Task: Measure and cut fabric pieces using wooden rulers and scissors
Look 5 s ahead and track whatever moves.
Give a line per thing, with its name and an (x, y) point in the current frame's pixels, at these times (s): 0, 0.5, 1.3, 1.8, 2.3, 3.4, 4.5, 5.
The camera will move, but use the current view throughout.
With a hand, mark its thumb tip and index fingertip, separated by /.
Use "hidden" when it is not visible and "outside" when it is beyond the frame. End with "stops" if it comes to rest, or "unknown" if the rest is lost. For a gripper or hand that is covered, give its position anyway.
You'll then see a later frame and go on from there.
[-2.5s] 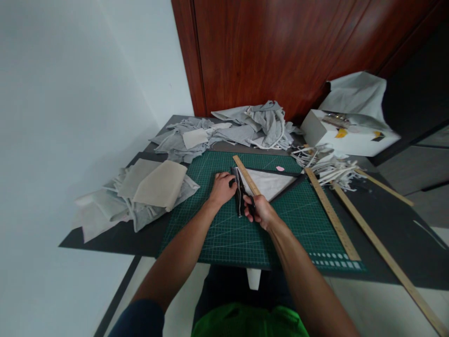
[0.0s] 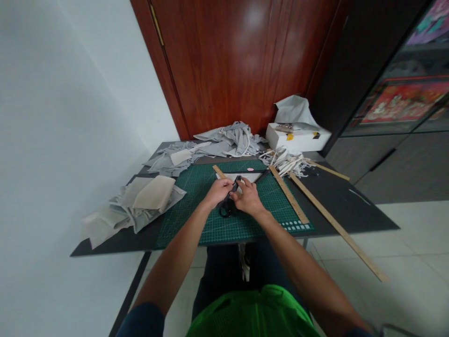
short wooden ruler: (222, 175) (222, 175) (222, 175) (222, 175) (227, 179) (259, 175) stops
white and black layered fabric: (247, 178) (247, 178) (247, 178) (240, 175) (237, 176) (229, 176) (220, 181) (222, 180)
narrow black fabric strip: (235, 185) (267, 178) (300, 154) (307, 167) stops
left hand: (233, 186)/(236, 187) (265, 185)/(267, 180) (261, 175)/(267, 173) (228, 180)/(233, 177) (224, 190)/(227, 187) (225, 170)/(226, 170) (221, 174)/(222, 176) (219, 174)/(222, 178)
right hand: (232, 193)/(236, 182) (269, 175)/(272, 180) (287, 164)/(290, 167) (238, 187)/(236, 186) (235, 191)/(234, 187) (259, 184)/(262, 182) (230, 174)/(231, 172) (229, 178)/(230, 173)

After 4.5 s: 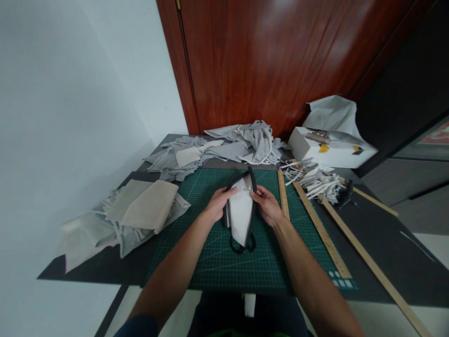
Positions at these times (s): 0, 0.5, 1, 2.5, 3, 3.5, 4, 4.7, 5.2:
white and black layered fabric: (241, 208) (242, 206) (242, 211) (240, 201) (245, 199) (254, 202) (249, 194) (244, 222) (246, 220)
left hand: (238, 190)/(238, 192) (234, 188)/(237, 193) (233, 194)/(231, 195) (220, 197)/(226, 185) (223, 185)/(222, 184) (233, 192)/(234, 190) (242, 197)/(240, 188) (245, 215)/(246, 198) (250, 204)/(243, 194)
right hand: (251, 193)/(251, 187) (249, 198)/(249, 188) (256, 192)/(258, 193) (259, 197)/(257, 186) (269, 187)/(268, 189) (267, 190)/(270, 179) (267, 190)/(272, 177) (256, 230)/(247, 220) (245, 213)/(246, 212)

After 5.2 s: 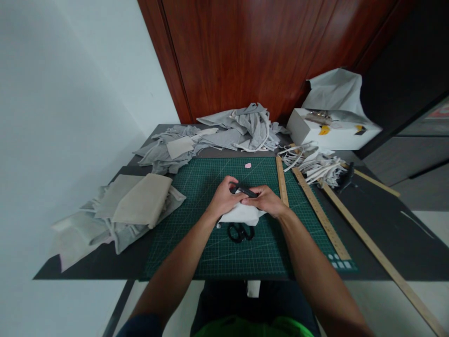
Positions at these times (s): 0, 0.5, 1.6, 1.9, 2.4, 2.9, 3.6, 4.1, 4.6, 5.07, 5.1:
white and black layered fabric: (242, 210) (242, 208) (246, 213) (247, 211) (247, 211) (248, 210) (249, 210) (251, 204) (255, 191) (255, 188) (254, 187)
left hand: (246, 193)/(239, 183) (245, 188)/(240, 194) (246, 196)/(257, 186) (247, 194)/(244, 174) (250, 196)/(249, 190) (249, 197)/(248, 201) (251, 196)/(249, 199) (254, 210)/(251, 199) (230, 191)/(227, 186) (230, 182)/(227, 185) (229, 180)/(227, 182)
right hand: (240, 203)/(242, 202) (248, 187)/(249, 190) (243, 198)/(243, 200) (248, 193)/(246, 190) (248, 192)/(248, 190) (252, 188)/(250, 191) (250, 187)/(248, 187) (255, 181)/(257, 184) (289, 166)/(287, 170) stops

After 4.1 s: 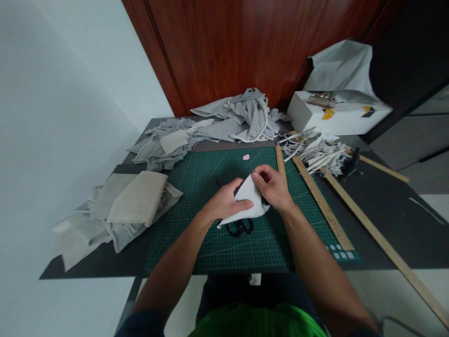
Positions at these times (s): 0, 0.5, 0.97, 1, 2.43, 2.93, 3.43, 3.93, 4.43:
white and black layered fabric: (248, 198) (251, 185) (252, 182) (251, 181) (242, 183) (222, 188) (153, 190) (145, 198) (148, 202)
left hand: (251, 204)/(249, 194) (225, 186)/(222, 181) (225, 177)/(223, 179) (223, 175)/(222, 177) (207, 164)/(210, 167) (191, 185)/(186, 169) unknown
right hand: (251, 175)/(254, 177) (288, 157)/(286, 161) (288, 156)/(289, 160) (286, 156)/(288, 161) (274, 161)/(271, 164) (244, 182)/(246, 162) (182, 184)/(175, 176) (169, 204)/(169, 194) (185, 198)/(182, 186)

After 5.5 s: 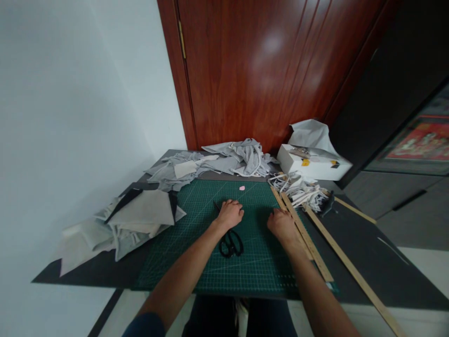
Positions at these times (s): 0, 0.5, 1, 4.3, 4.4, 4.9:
black scissors: (229, 239) (229, 239) (229, 239) (224, 225) (229, 225) (269, 215)
short wooden ruler: (284, 210) (291, 221) stops
large gray fabric piece: (223, 165) (223, 165) (226, 165) (203, 233) (207, 231) (219, 229)
left hand: (242, 211)/(242, 212) (224, 192)/(226, 190) (216, 170)/(220, 166) (199, 194)/(197, 197) (202, 195)/(200, 198) (202, 203)/(206, 196)
right hand: (271, 216)/(271, 215) (232, 193)/(230, 190) (231, 183)/(231, 175) (225, 228)/(223, 213) (230, 227)/(229, 212) (269, 221)/(268, 213)

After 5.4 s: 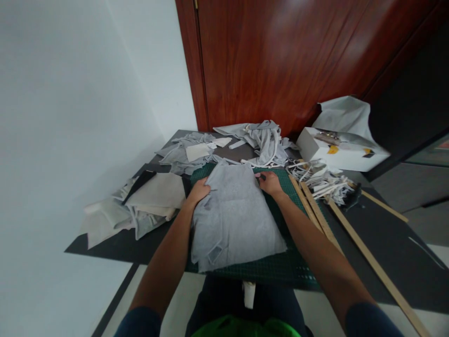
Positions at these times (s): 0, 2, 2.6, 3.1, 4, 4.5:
large gray fabric piece: (235, 217) (232, 214) (231, 208) (231, 216) (255, 188) (237, 185)
left hand: (209, 189)/(216, 182) (212, 207)/(206, 196) (213, 193)/(213, 171) (231, 183)/(222, 158) (213, 174)/(222, 187) (230, 180)/(228, 174)
right hand: (261, 178)/(259, 176) (265, 191)/(269, 190) (243, 212)/(240, 187) (244, 205)/(241, 200) (269, 171)/(264, 168) (249, 179)/(245, 177)

